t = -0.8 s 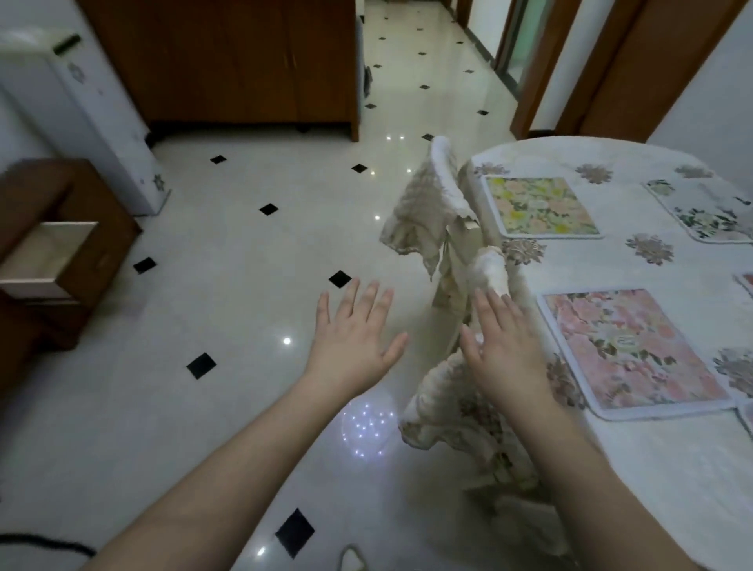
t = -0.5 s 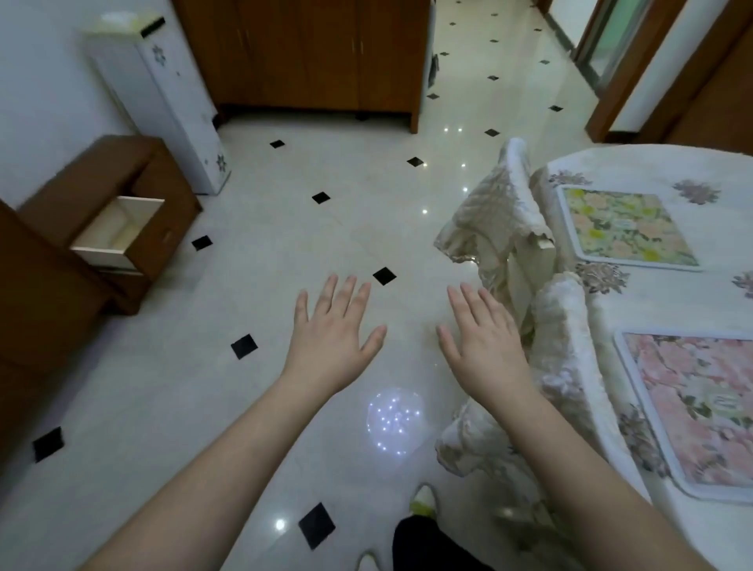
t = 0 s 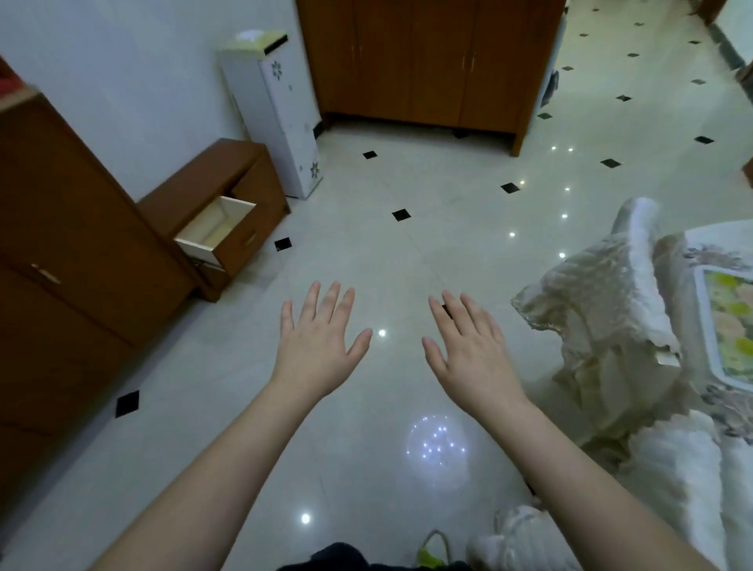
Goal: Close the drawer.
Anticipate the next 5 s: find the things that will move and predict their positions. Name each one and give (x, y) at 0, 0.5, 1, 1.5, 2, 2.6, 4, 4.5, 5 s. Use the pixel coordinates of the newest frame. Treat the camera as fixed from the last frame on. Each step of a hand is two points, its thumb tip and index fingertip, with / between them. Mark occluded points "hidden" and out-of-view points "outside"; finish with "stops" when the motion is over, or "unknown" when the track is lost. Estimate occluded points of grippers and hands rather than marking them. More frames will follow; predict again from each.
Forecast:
left hand: (367, 324)/(348, 285) (258, 254)/(236, 231) (213, 208)/(194, 190) (232, 159)/(212, 150) (231, 139)/(215, 135) (196, 139)/(185, 138) (217, 212)/(209, 219) (219, 243)/(229, 246) (205, 244)/(218, 244)
right hand: (429, 336)/(438, 306) (324, 258)/(331, 237) (254, 201)/(261, 185) (267, 153)/(270, 147) (255, 136)/(254, 133) (220, 134)/(220, 133) (239, 199)/(233, 196) (250, 213)/(255, 218) (238, 204)/(241, 212)

